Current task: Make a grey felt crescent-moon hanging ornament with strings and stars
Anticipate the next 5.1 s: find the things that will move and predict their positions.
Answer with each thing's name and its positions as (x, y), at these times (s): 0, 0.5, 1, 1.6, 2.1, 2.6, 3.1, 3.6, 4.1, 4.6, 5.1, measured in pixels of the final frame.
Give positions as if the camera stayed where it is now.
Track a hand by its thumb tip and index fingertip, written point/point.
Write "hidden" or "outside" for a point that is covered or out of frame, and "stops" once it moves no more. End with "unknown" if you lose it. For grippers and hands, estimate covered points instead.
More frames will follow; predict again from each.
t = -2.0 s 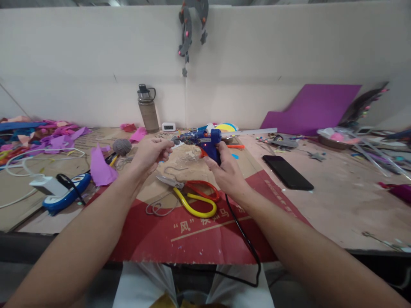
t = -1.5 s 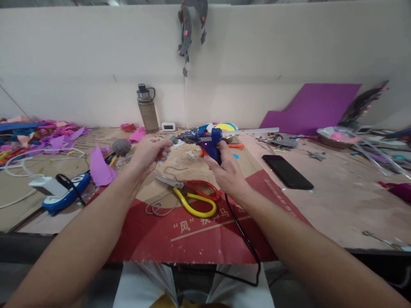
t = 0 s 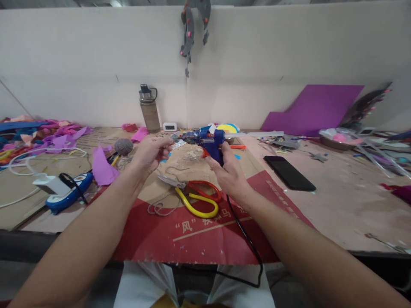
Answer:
blue hot glue gun: (213, 144) (213, 144) (213, 143) (219, 141) (230, 149) (230, 153) (229, 157) stops
right hand: (208, 157)/(208, 145) (209, 157)/(208, 144) (208, 157)/(208, 144) (213, 152)/(215, 143) (228, 152)/(228, 155) (212, 153)/(211, 153) (198, 157)/(197, 159) (200, 153)/(199, 156) (197, 158)/(198, 159) (212, 140)/(210, 140) (200, 155)/(197, 157)

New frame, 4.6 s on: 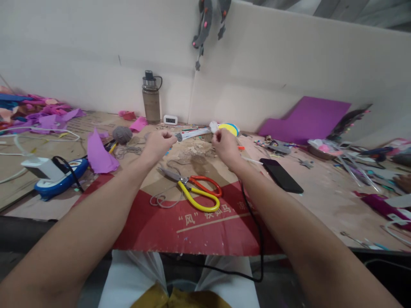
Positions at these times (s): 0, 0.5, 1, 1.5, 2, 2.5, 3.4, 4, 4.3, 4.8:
small grey felt piece: (179, 137) (179, 138) (179, 137) (179, 137) (179, 138) (180, 138) (183, 146) (185, 152) stops
left hand: (176, 140)/(174, 143) (177, 140)/(174, 144) (176, 139)/(174, 143) (176, 139)/(174, 143) (177, 139)/(174, 143) (177, 140)/(175, 143) (180, 149)/(178, 153) (181, 153)/(180, 158) stops
right hand: (216, 137)/(213, 137) (201, 151)/(198, 153) (200, 151)/(200, 150) (199, 154)/(197, 153) (199, 154)/(198, 153) (201, 147)/(200, 150) stops

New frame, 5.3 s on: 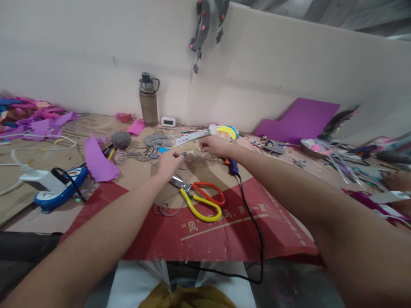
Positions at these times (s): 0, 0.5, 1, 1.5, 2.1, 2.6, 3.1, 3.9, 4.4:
small grey felt piece: (185, 155) (185, 155) (184, 154) (179, 143) (193, 145) (204, 151) stops
left hand: (181, 157)/(180, 161) (181, 157)/(181, 161) (181, 156)/(180, 161) (179, 146)/(177, 149) (193, 148)/(190, 151) (206, 154)/(199, 153) (205, 156)/(198, 156) (205, 158)/(200, 159) (205, 157)/(201, 152)
right hand: (205, 150)/(202, 151) (200, 155)/(197, 156) (200, 156)/(198, 158) (213, 265)/(217, 273) (204, 143)/(201, 146) (205, 153)/(205, 160) (206, 154)/(206, 158) stops

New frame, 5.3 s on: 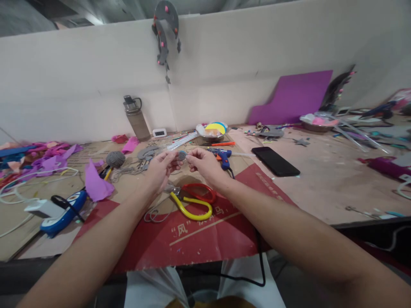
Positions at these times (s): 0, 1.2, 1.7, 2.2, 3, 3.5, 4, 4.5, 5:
small grey felt piece: (182, 156) (183, 159) (182, 157) (181, 156) (185, 159) (182, 159) (182, 157) (176, 154) (162, 145)
left hand: (178, 153)/(179, 154) (179, 161)/(182, 158) (179, 157)/(180, 151) (183, 158)/(182, 160) (185, 159)/(183, 164) (176, 160)/(181, 157) (177, 158)/(179, 157) (176, 155)/(172, 157) (161, 147)/(159, 147)
right hand: (186, 157)/(189, 159) (182, 159)/(183, 156) (185, 155)/(187, 153) (184, 157)/(188, 157) (189, 155)/(190, 161) (183, 156)/(185, 158) (184, 159)/(190, 152) (185, 157)/(188, 156) (193, 206)/(184, 196)

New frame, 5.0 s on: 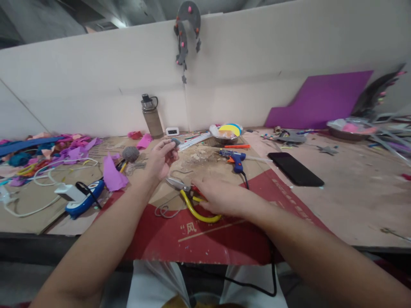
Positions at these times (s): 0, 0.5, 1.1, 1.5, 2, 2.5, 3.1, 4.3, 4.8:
scissors with yellow and red handles: (193, 196) (198, 158) (198, 161) (199, 162) (200, 161) (199, 162) (200, 160) (199, 155) (199, 155)
small grey felt piece: (176, 142) (164, 137) (165, 141) (166, 142) (168, 143) (167, 144) (165, 142) hidden hidden
left hand: (175, 144)/(173, 144) (163, 139)/(160, 140) (174, 144)/(170, 144) (176, 145)/(174, 144) (177, 147)/(175, 142) (176, 148)/(174, 144) (175, 146)/(173, 146) (172, 149)/(165, 147) (171, 150)/(164, 146)
right hand: (203, 205)/(194, 194) (200, 174)/(191, 149) (198, 169)/(195, 150) (199, 168)/(196, 151) (200, 167)/(196, 150) (200, 168)/(195, 152) (204, 166)/(198, 149) (205, 164)/(199, 145) (204, 165)/(199, 145)

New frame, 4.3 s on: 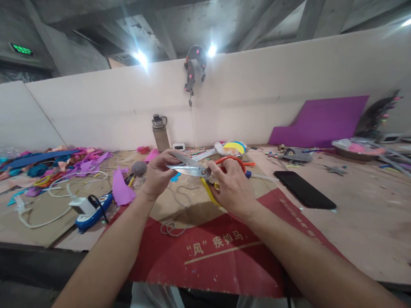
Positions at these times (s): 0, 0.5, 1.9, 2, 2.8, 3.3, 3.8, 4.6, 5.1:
scissors with yellow and red handles: (207, 173) (208, 173) (210, 171) (210, 172) (210, 170) (217, 170) (225, 167) (206, 182) (205, 181)
small grey felt piece: hidden hidden hidden hidden hidden (194, 165) (207, 170) (179, 159) (178, 158)
left hand: (183, 167)/(177, 164) (182, 168)/(175, 164) (187, 165)/(184, 159) (187, 164)/(185, 159) (188, 163)/(188, 162) (192, 170)/(195, 166) (204, 175)/(204, 171) (189, 165)/(185, 160) (189, 165)/(184, 163)
right hand: (213, 181)/(207, 163) (211, 182)/(207, 162) (214, 179)/(210, 161) (214, 179)/(210, 162) (215, 177)/(210, 161) (205, 172)/(206, 164) (208, 173)/(216, 162) (201, 185)/(202, 171) (201, 187)/(201, 173)

